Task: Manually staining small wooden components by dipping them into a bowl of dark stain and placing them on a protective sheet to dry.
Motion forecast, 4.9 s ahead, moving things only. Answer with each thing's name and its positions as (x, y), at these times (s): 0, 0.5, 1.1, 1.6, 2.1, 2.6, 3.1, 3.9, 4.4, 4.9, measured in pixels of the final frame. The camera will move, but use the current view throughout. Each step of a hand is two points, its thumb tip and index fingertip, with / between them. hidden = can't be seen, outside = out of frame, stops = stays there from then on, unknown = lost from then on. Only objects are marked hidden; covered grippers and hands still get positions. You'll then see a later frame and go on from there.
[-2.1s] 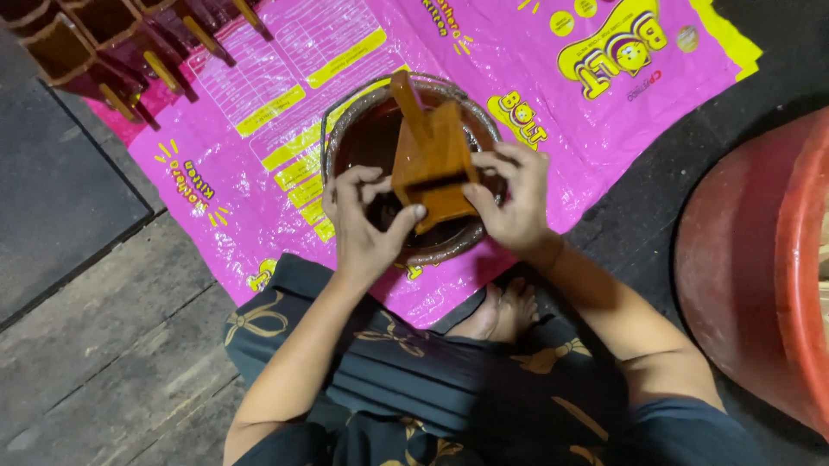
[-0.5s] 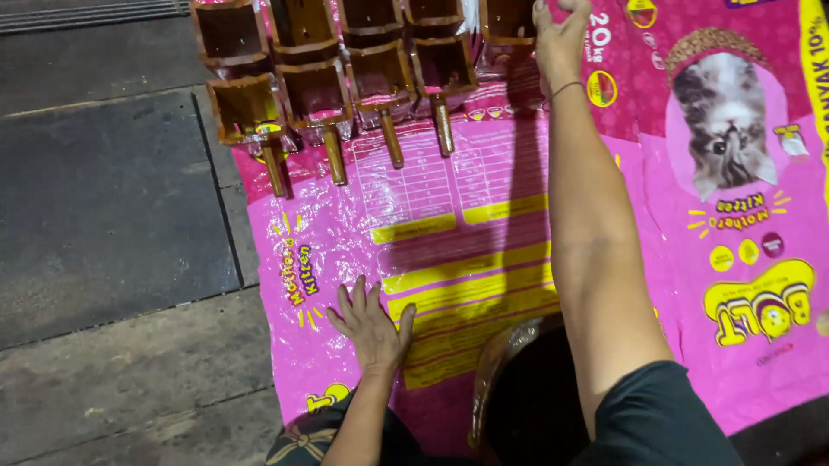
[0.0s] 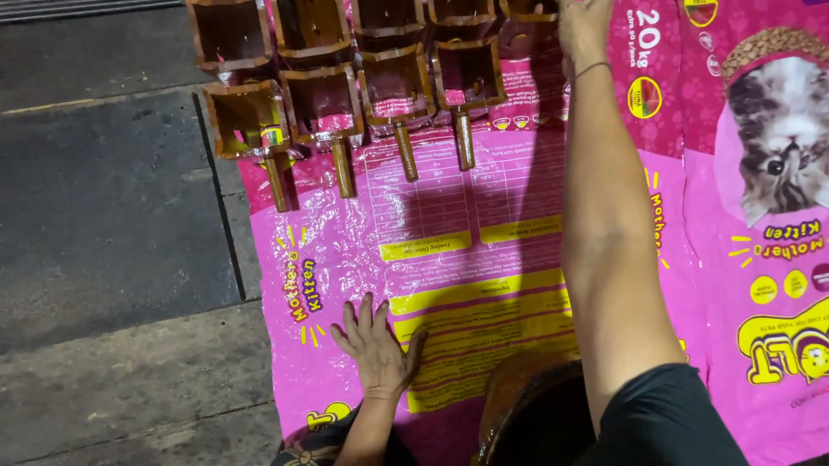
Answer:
left hand: (424, 327)/(385, 302) (425, 326)/(386, 299) (411, 361)/(368, 331) unknown
right hand: outside outside/(594, 12) outside outside outside outside outside outside outside outside

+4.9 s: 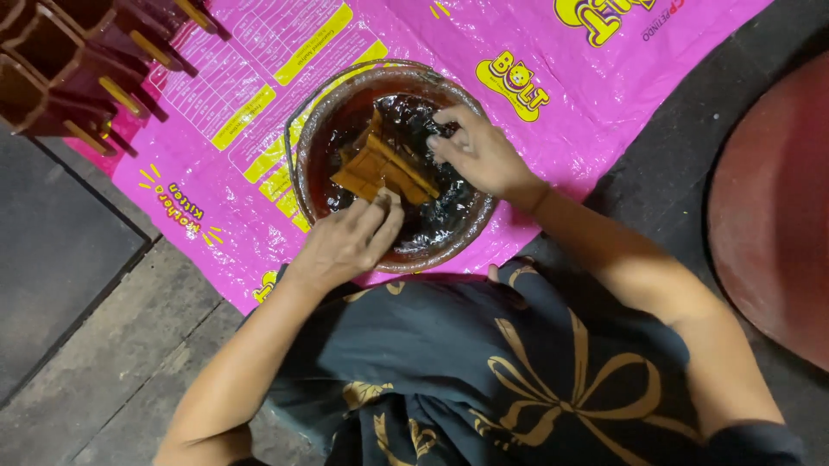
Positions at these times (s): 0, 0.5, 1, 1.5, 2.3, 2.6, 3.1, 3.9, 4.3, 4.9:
wooden box with stick handle: (385, 171) (388, 175) (383, 165) (393, 175) (391, 154) (391, 169) (407, 167) (390, 166) stops
left hand: (388, 217)/(397, 209) (403, 232)/(410, 228) (390, 246)/(381, 220) (343, 197)/(308, 179) (375, 216)/(301, 160) (386, 210)/(332, 183) (404, 225)/(346, 203) (392, 221)/(334, 204) stops
right hand: (433, 144)/(433, 121) (382, 126)/(412, 122) (404, 162)/(427, 117) (413, 169)/(433, 136) (447, 167)/(487, 123) (427, 162)/(443, 135) (454, 170)/(473, 150) (431, 161)/(448, 138) (430, 165)/(441, 145) (428, 162)/(436, 144)

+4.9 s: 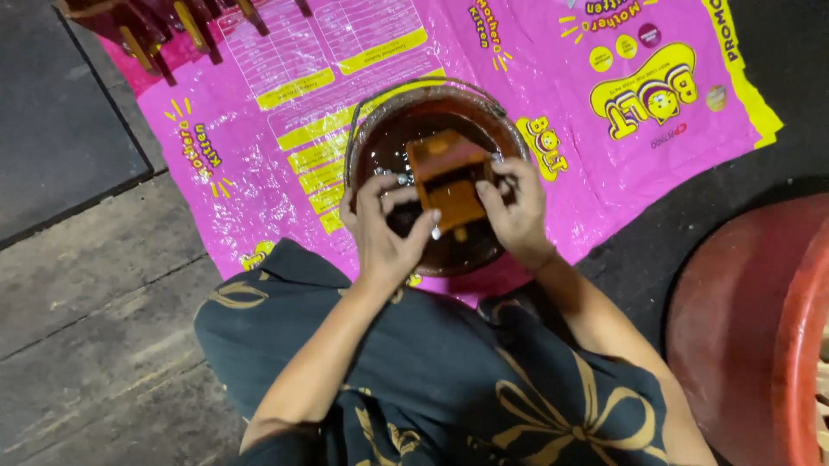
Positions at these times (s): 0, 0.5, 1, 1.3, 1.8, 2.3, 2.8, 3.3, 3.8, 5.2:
wooden box with stick handle: (451, 179) (452, 175) (433, 186) (430, 224) (451, 208) (436, 67) outside outside outside outside
left hand: (439, 220)/(397, 189) (449, 235)/(406, 204) (445, 233)/(394, 188) (445, 243)/(389, 198) (447, 241)/(397, 202) (334, 170)/(289, 158) (282, 174)/(249, 173) (291, 172)/(255, 170) (291, 172)/(253, 169) (269, 201)/(232, 195)
right hand: (483, 181)/(497, 167) (492, 189)/(501, 176) (501, 185)/(539, 165) (505, 189)/(540, 170) (499, 191)/(533, 167) (538, 69)/(563, 34) outside outside outside unknown

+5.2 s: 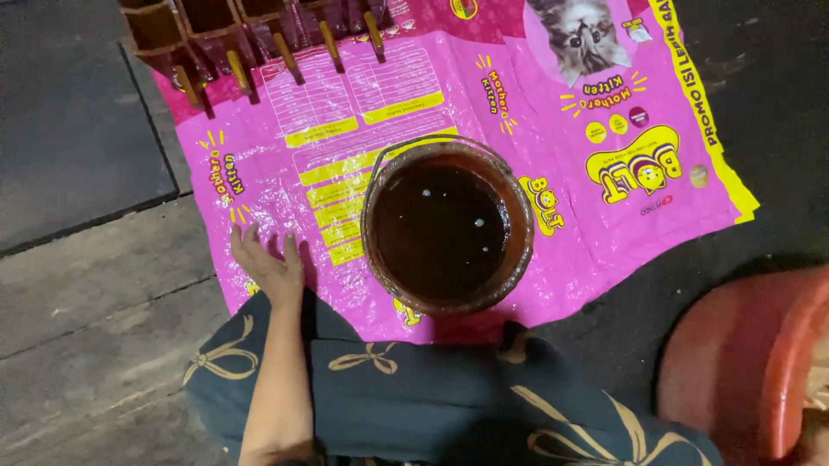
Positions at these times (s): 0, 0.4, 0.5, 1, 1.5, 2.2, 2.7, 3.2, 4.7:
wooden box with stick handle: hidden hidden (778, 294) (488, 272) (459, 253) (470, 233) (454, 232) (448, 233) (451, 223)
left hand: (291, 232)/(257, 223) (317, 237)/(288, 223) (370, 243)/(345, 223) (485, 313)/(479, 230) (465, 251)/(457, 249) (379, 254)/(373, 231) (379, 280)/(370, 261) (382, 271)/(372, 254) (437, 236)/(391, 221)

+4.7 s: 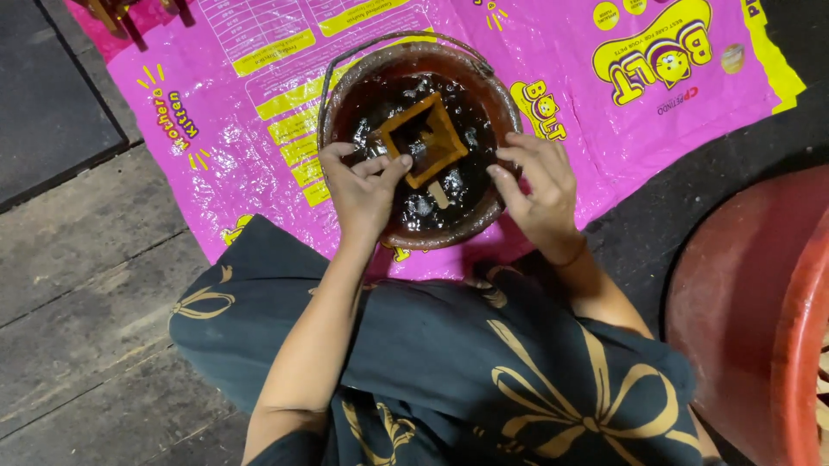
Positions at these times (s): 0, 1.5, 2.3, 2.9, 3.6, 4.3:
wooden box with stick handle: (422, 140) (482, 100) (442, 149) (443, 147) (444, 158) (453, 146)
left hand: (406, 156)/(353, 145) (437, 173)/(354, 151) (430, 198)/(377, 157) (430, 196)/(378, 155) (435, 200)/(379, 155) (439, 209)/(380, 158)
right hand: (492, 165)/(498, 154) (528, 126)/(579, 67) (481, 158)/(514, 134) (480, 157)/(517, 130) (482, 156)/(518, 131) (486, 168)/(533, 138)

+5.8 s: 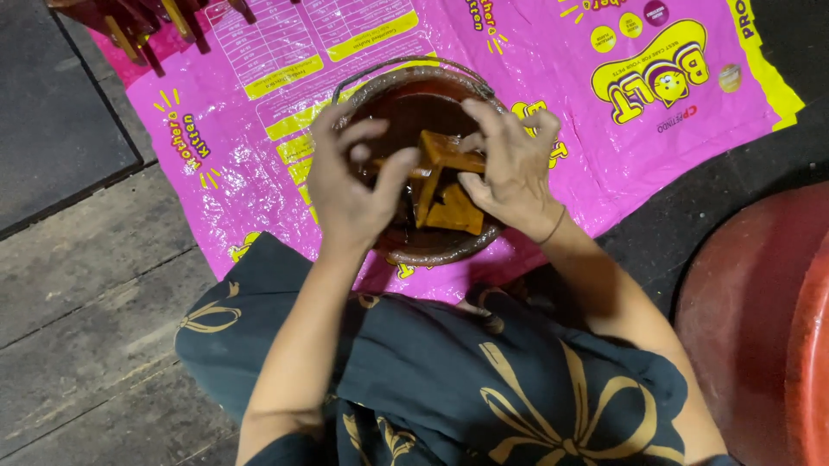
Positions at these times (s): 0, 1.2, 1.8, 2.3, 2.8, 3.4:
wooden box with stick handle: (449, 184) (459, 174) (448, 175) (457, 174) (441, 180) (196, 116)
left hand: (417, 161)/(357, 111) (431, 193)/(377, 148) (428, 202)/(380, 161) (434, 215)/(377, 168) (415, 200)/(357, 167) (173, 129)/(156, 119)
right hand: (468, 165)/(467, 106) (490, 152)/(533, 110) (488, 170)/(520, 134) (498, 180)/(542, 148) (490, 165)/(510, 133) (584, 152)/(606, 130)

